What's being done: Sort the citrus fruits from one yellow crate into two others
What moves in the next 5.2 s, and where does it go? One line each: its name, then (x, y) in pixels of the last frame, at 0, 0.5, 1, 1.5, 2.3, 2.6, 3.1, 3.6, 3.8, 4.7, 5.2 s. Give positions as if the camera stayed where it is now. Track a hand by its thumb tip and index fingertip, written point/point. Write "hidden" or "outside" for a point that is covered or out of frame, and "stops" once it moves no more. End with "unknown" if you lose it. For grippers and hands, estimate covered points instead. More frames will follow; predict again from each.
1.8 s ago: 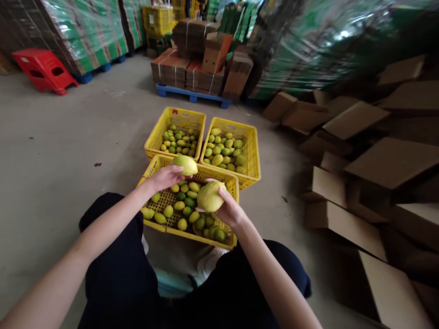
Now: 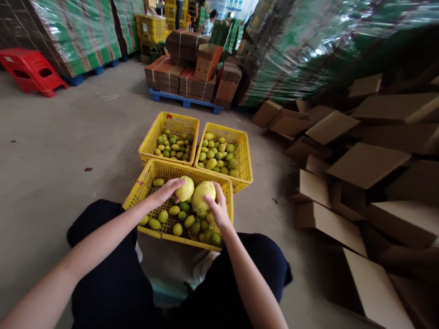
small pale yellow lemon: (185, 188) (186, 183) (189, 180) (186, 183) (182, 187) (180, 185) (171, 183) (179, 185) (188, 183) (188, 185) (188, 179)
large bumpy yellow-green lemon: (203, 196) (202, 194) (206, 187) (202, 189) (199, 190) (201, 193) (199, 198) (203, 193) (208, 186) (208, 187) (206, 183)
left hand: (189, 180)/(188, 188) (192, 186)/(189, 179) (191, 189)/(187, 175) (184, 175)/(185, 179) (179, 175)/(187, 178) (178, 172)/(186, 175) (168, 174)/(177, 175) (178, 175)/(187, 186) (190, 186)/(189, 174) (185, 197)/(186, 175) (182, 180)/(184, 171)
right hand: (202, 194)/(206, 186) (201, 190)/(207, 187) (198, 194)/(210, 181) (207, 187)/(201, 185) (206, 185)/(202, 183) (206, 185)/(201, 185) (204, 187)/(197, 186) (205, 184)/(204, 187) (203, 191)/(211, 178) (204, 193)/(210, 179) (207, 190)/(212, 183)

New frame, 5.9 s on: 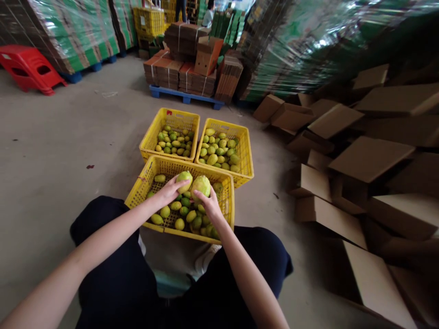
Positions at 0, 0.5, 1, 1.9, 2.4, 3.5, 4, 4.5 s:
small pale yellow lemon: (185, 181) (187, 180) (186, 178) (184, 179) (185, 168) (193, 168) (194, 162) (187, 171)
large bumpy yellow-green lemon: (201, 187) (203, 186) (203, 184) (202, 190) (214, 175) (214, 172) (214, 170) (202, 181)
left hand: (193, 180)/(190, 175) (190, 174)/(193, 173) (192, 190)/(191, 172) (183, 167)/(189, 180) (179, 160)/(191, 168) (198, 179)/(189, 159) (191, 169)/(190, 157) (193, 169)/(192, 164)
right hand: (193, 190)/(200, 183) (204, 185)/(205, 182) (193, 191)/(204, 176) (207, 174)/(197, 179) (219, 163)/(210, 167) (204, 177)/(221, 166) (213, 172)/(220, 163) (203, 172)/(203, 174)

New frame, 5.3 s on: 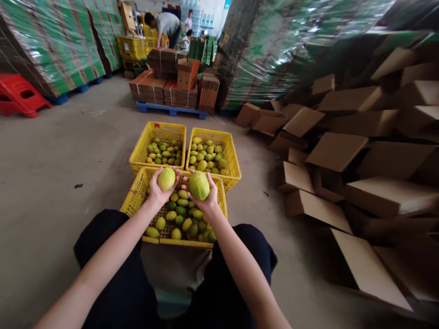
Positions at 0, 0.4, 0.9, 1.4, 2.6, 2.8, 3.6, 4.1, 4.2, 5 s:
large bumpy yellow-green lemon: (199, 186) (198, 186) (199, 185) (206, 180) (183, 255) hidden hidden hidden hidden hidden
smooth yellow lemon: (187, 224) (187, 224) (187, 224) (187, 224) (187, 224) (187, 224) (187, 224) (187, 224) (187, 224) (196, 185)
left hand: (162, 168)/(171, 165) (164, 170)/(170, 162) (166, 171)/(170, 168) (171, 169)/(176, 168) (166, 208)/(163, 197) (164, 202)/(162, 196) unknown
right hand: (204, 173)/(191, 171) (207, 173)/(198, 168) (205, 176)/(202, 175) (214, 173)/(204, 168) (173, 218)/(180, 214) unknown

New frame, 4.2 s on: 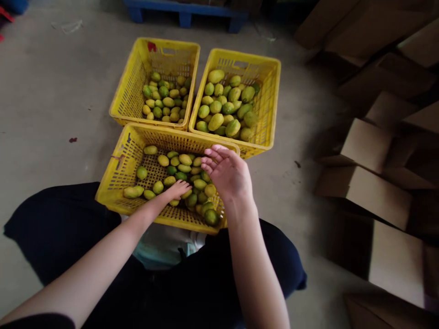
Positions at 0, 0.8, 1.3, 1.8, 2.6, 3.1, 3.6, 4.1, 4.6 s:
smooth yellow lemon: (186, 193) (194, 159) (208, 161) (228, 160) (206, 157) (194, 170) (198, 158) (190, 160) (200, 172)
dull green lemon: (191, 200) (191, 200) (191, 200) (184, 185) (165, 149) (140, 179) (150, 164) (136, 158) (140, 158)
left hand: (180, 199)/(191, 188) (192, 150)/(195, 169) (181, 166)/(183, 183) (180, 202)/(192, 192) (175, 170)/(163, 132) (151, 186)/(131, 163) (154, 183)/(149, 145) (143, 139)/(148, 145) (143, 141)/(158, 143)
right hand: (220, 148)/(216, 147) (190, 152)/(190, 146) (216, 145)/(205, 154) (245, 142)/(230, 147) (201, 166)/(204, 156) (169, 200)/(181, 160) (170, 191)/(188, 152) (180, 177)/(184, 161) (189, 164)/(182, 165)

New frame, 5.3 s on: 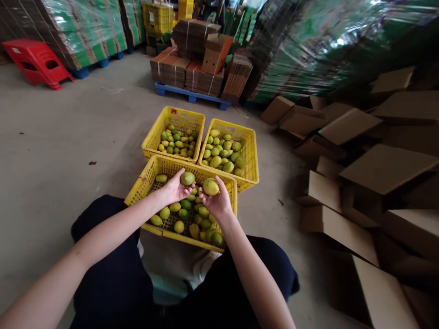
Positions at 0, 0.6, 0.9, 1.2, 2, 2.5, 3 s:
smooth yellow lemon: (211, 186) (212, 182) (215, 182) (218, 181) (218, 178) (220, 191) (219, 190)
dull green lemon: (187, 178) (190, 170) (198, 177) (201, 180) (187, 172) (184, 177) (174, 176)
left hand: (184, 170)/(197, 179) (197, 175)/(192, 160) (202, 186)/(197, 167) (203, 190)/(200, 173) (191, 173)/(194, 167) (185, 164)/(198, 173) (175, 158)/(185, 157)
right hand: (213, 174)/(204, 183) (200, 190)/(210, 176) (205, 186)/(215, 174) (207, 187)/(216, 172) (231, 173)/(217, 174) (231, 174)/(216, 180) (231, 174)/(216, 178)

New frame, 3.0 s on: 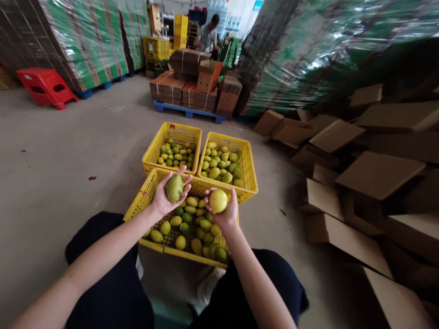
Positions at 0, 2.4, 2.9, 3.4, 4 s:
bright green lemon: (187, 218) (187, 218) (187, 218) (187, 218) (214, 190)
left hand: (174, 171)/(184, 169) (175, 227)/(173, 225) (181, 224)/(181, 218) (187, 224)/(184, 216) (204, 179)/(198, 185)
right hand: (229, 184)/(214, 189) (227, 195)/(227, 195) (224, 191)/(224, 191) (228, 185)/(229, 186) (240, 183)/(231, 186)

